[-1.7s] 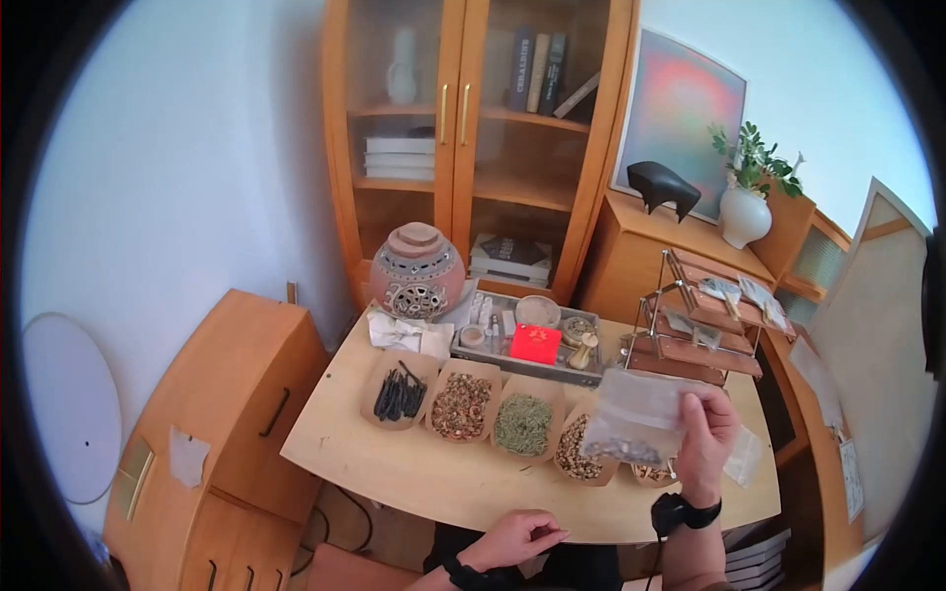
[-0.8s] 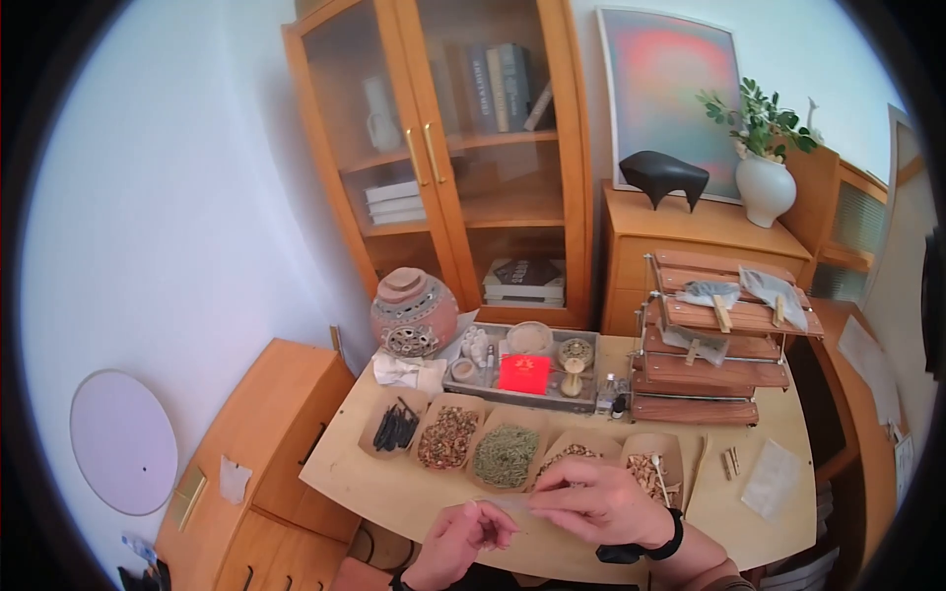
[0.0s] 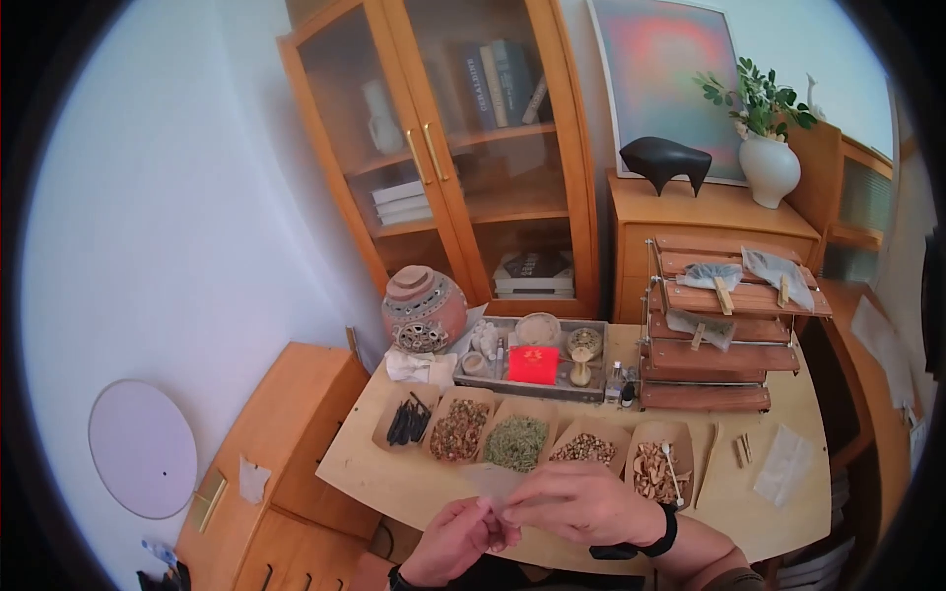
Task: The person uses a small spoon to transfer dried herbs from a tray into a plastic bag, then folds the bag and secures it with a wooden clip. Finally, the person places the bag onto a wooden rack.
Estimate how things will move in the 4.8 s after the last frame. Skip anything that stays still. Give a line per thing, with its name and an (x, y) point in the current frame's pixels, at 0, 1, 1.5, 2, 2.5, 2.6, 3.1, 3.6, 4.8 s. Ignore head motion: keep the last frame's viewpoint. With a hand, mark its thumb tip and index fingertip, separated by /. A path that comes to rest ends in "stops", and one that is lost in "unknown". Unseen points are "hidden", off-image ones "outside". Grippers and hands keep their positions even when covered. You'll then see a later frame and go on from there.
translucent plastic bag with dried herbs: (497, 489) (506, 482) (493, 480) (502, 481) (499, 490) (499, 495) (509, 504) (523, 518) (507, 515)
left hand: (477, 499)/(510, 515) (519, 517)/(527, 517) (508, 507)/(522, 515) (515, 518)/(522, 529) (535, 529)/(460, 464) (537, 526)/(464, 465) (501, 519)/(474, 477) (527, 535)/(508, 485) (524, 532)/(494, 487)
right hand: (537, 519)/(516, 511) (554, 473)/(556, 461) (543, 501)/(532, 495) (546, 506)/(517, 494) (540, 502)/(509, 496) (541, 508)/(509, 505) (543, 514)/(528, 515) (546, 535)/(553, 527) (525, 529)/(514, 501)

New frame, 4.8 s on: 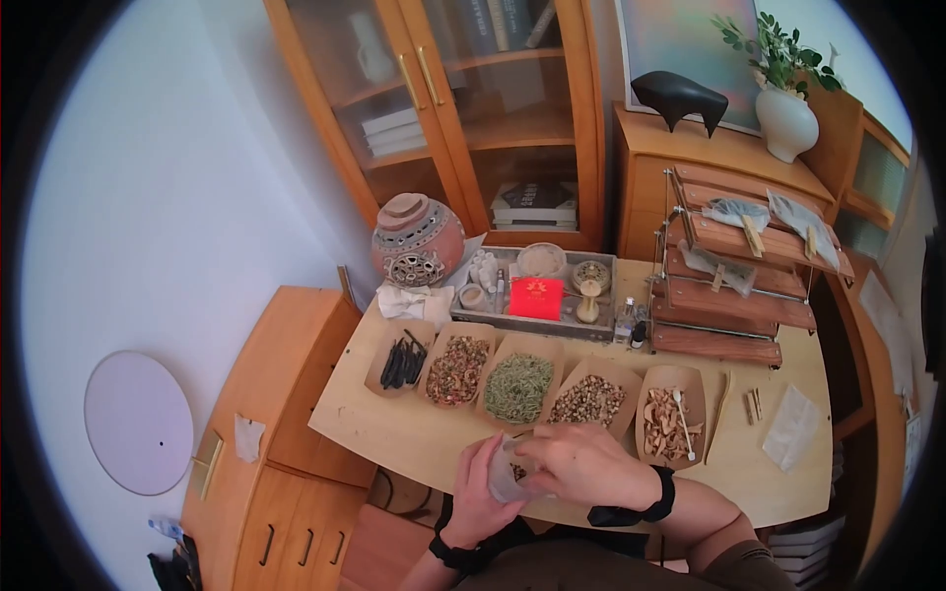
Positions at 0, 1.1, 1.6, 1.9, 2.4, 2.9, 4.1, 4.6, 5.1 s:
translucent plastic bag with dried herbs: (513, 468) (501, 452) (495, 452) (497, 456) (494, 457) (496, 458) (502, 462) stops
small white long-handled spoon: (683, 423) (683, 423) (683, 423) (683, 423) (683, 423) (676, 415) (621, 365) (621, 352) (611, 356)
left hand: (530, 485)/(498, 436) (533, 482)/(498, 424) (521, 470)/(484, 425) (519, 470)/(487, 427) (516, 471)/(483, 429) (517, 471)/(483, 428) (523, 478)/(489, 426) (528, 481)/(491, 423) (532, 486)/(487, 426)
right hand: (533, 484)/(520, 453) (527, 472)/(500, 453) (727, 435)/(726, 425) (719, 471)/(720, 480) (723, 475)/(722, 490) (678, 443)/(690, 435) (657, 363)/(655, 349) (637, 350)/(633, 344) (632, 349)/(628, 343)

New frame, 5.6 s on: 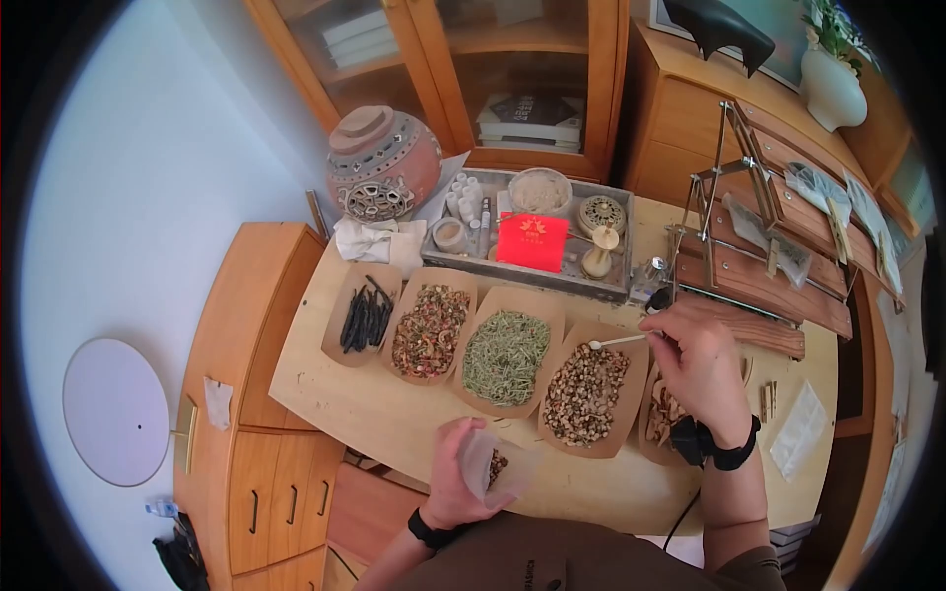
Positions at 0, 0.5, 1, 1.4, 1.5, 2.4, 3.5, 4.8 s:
small white long-handled spoon: (621, 341) (609, 354) (605, 349) (603, 345) (602, 346) (603, 348) (604, 393) (626, 361)
right hand: (658, 336)/(652, 327) (632, 366)/(629, 356) (622, 357)/(620, 347) (621, 350)/(616, 341) (620, 350)/(614, 342) (627, 352)/(620, 344) (621, 394)/(615, 385) (629, 362)/(626, 352)

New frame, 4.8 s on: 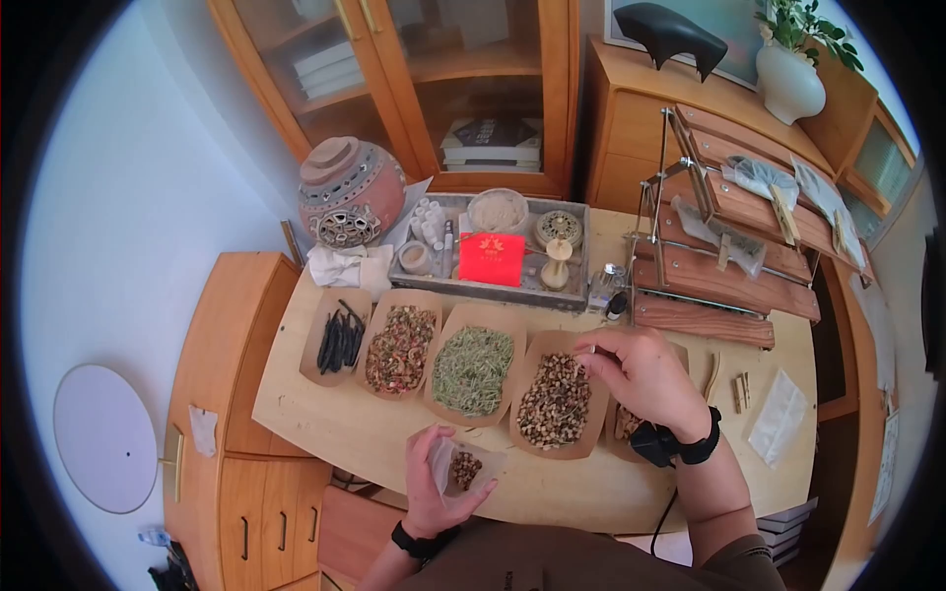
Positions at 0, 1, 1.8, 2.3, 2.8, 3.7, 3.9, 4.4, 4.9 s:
translucent plastic bag with dried herbs: (464, 470) hidden (465, 468) (466, 469) (465, 469) (462, 467) (462, 468) (456, 476) (444, 480)
small white long-handled spoon: (585, 363) (581, 364) (584, 361) (584, 361) (584, 362) (583, 359) (579, 363) (581, 364) (596, 393)
right hand: (584, 363)/(582, 354) (596, 351)/(586, 344) (599, 349)/(592, 342) (598, 351)/(592, 344) (600, 353)/(591, 347) (595, 352)/(591, 344) (597, 359)/(593, 350) (608, 358)/(603, 347) (628, 399)/(622, 389)

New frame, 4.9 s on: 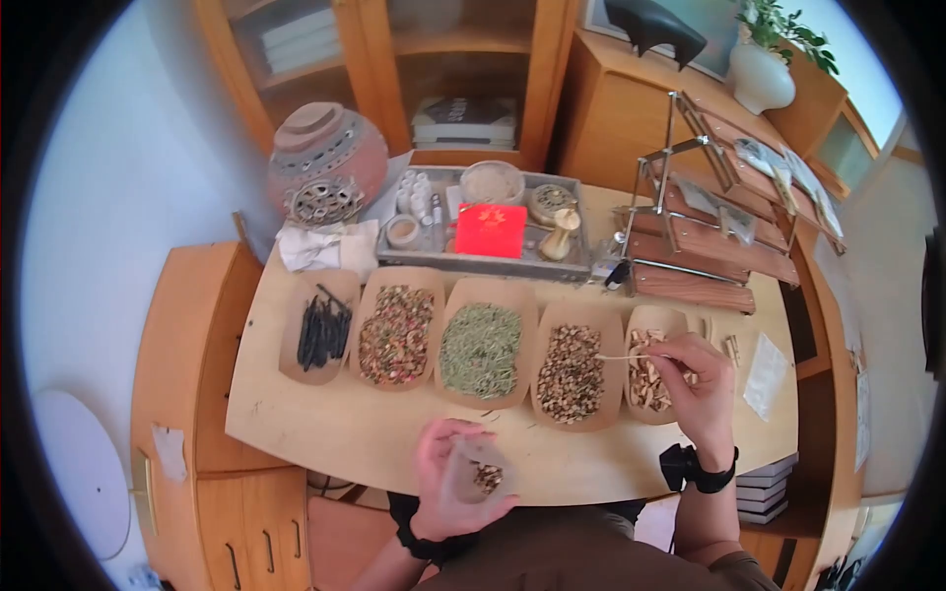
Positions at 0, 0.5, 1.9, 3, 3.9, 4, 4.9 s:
translucent plastic bag with dried herbs: (480, 473) (501, 475) (517, 474) stops
small white long-handled spoon: (627, 358) (622, 392) (608, 368) (604, 356) (618, 354) (617, 354) (595, 384)
left hand: (511, 500)/(433, 410) (529, 493)/(472, 420) (538, 494)/(510, 428) (536, 495)/(509, 427) unknown
right hand: (658, 360)/(654, 350) (651, 410)/(645, 401) (624, 377)/(617, 362) (633, 342)/(621, 340) (651, 340)/(640, 330) (651, 339)/(641, 331) (635, 373)/(629, 356)

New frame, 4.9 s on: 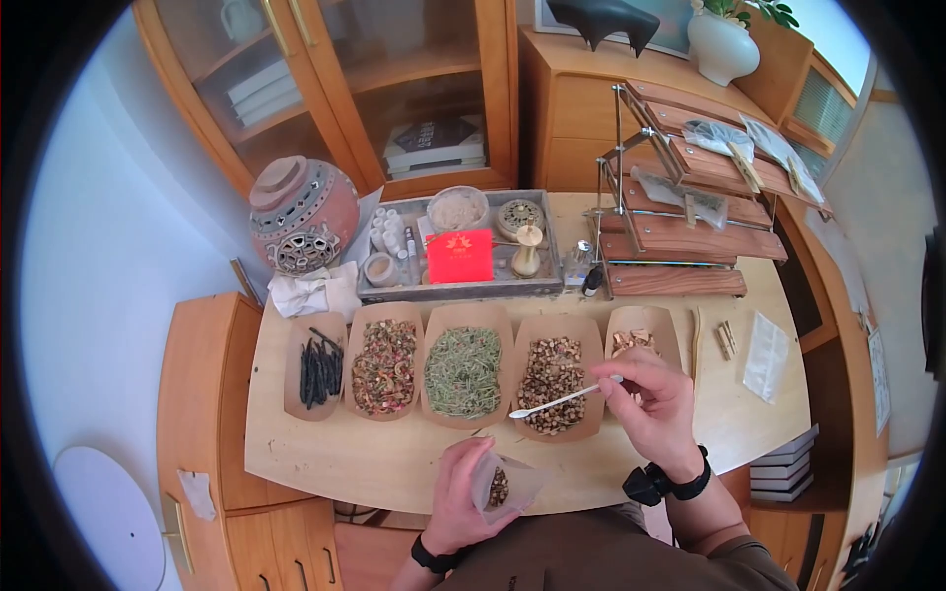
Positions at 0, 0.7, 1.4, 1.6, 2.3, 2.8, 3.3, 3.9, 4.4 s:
translucent plastic bag with dried herbs: (504, 485) (508, 481) (460, 491) (454, 489) (506, 460) stops
small white long-handled spoon: (562, 399) (590, 380) (586, 372) (588, 372) (590, 372) (576, 415) (581, 389) (576, 398) (574, 376)
left hand: (526, 502)/(490, 442) (528, 497)/(492, 438) (513, 498)/(451, 449) (502, 498)/(414, 453) (529, 483)/(474, 428) (533, 481)/(480, 424) stops
right hand: (603, 383)/(593, 368) (634, 369)/(625, 354) (609, 357)/(602, 346) (612, 357)/(606, 343) (616, 354)/(609, 345) (617, 405)/(610, 396) (603, 377)/(596, 372) (617, 382)/(611, 375) (594, 362)/(588, 353)

